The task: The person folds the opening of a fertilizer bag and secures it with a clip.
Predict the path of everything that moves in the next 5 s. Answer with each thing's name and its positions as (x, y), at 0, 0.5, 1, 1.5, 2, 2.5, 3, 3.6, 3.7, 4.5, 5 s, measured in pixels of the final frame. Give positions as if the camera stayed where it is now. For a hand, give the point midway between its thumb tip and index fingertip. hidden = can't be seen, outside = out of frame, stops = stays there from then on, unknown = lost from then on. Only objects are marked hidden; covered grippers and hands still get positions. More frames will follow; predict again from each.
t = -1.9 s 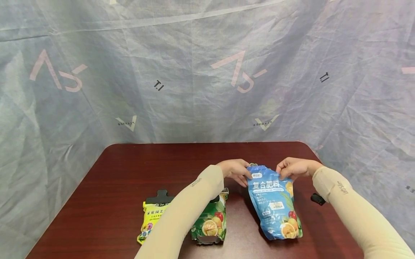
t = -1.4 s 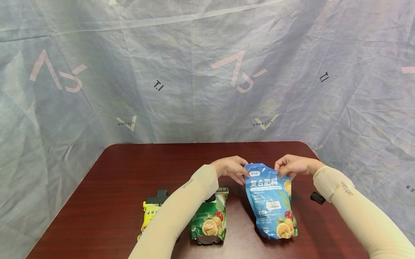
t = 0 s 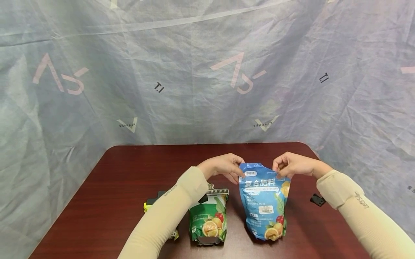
blue fertilizer bag: (265, 202) (262, 200) (257, 196) stops
left hand: (247, 176) (244, 175) (241, 173) (240, 174) (238, 174) (240, 168) (243, 167) (248, 180) stops

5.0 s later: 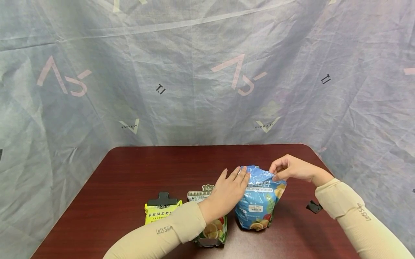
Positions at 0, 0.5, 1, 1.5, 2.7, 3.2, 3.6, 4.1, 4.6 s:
right hand: (274, 180) (274, 180) (274, 179) (274, 179) (263, 175) (263, 183) stops

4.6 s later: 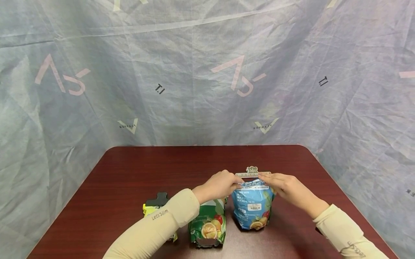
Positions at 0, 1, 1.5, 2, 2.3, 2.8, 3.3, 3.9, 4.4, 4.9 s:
left hand: (245, 187) (245, 188) (243, 188) (240, 188) (238, 187) (237, 188) stops
right hand: (264, 182) (266, 185) (267, 184) (268, 185) (267, 185) (266, 187) (266, 186) (267, 171) (263, 160) (258, 160)

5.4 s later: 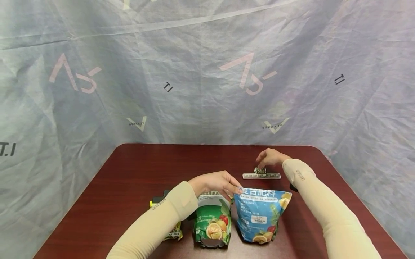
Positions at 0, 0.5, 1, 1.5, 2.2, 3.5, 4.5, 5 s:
right hand: (258, 166) (254, 172) (255, 174) (257, 176) (258, 176) (259, 175) (264, 176) (263, 177)

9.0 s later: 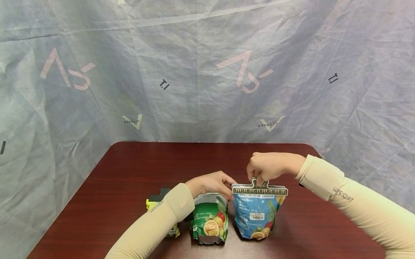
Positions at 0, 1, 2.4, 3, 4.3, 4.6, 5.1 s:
right hand: (255, 184) (256, 186) (256, 188) (259, 188) (280, 192) stops

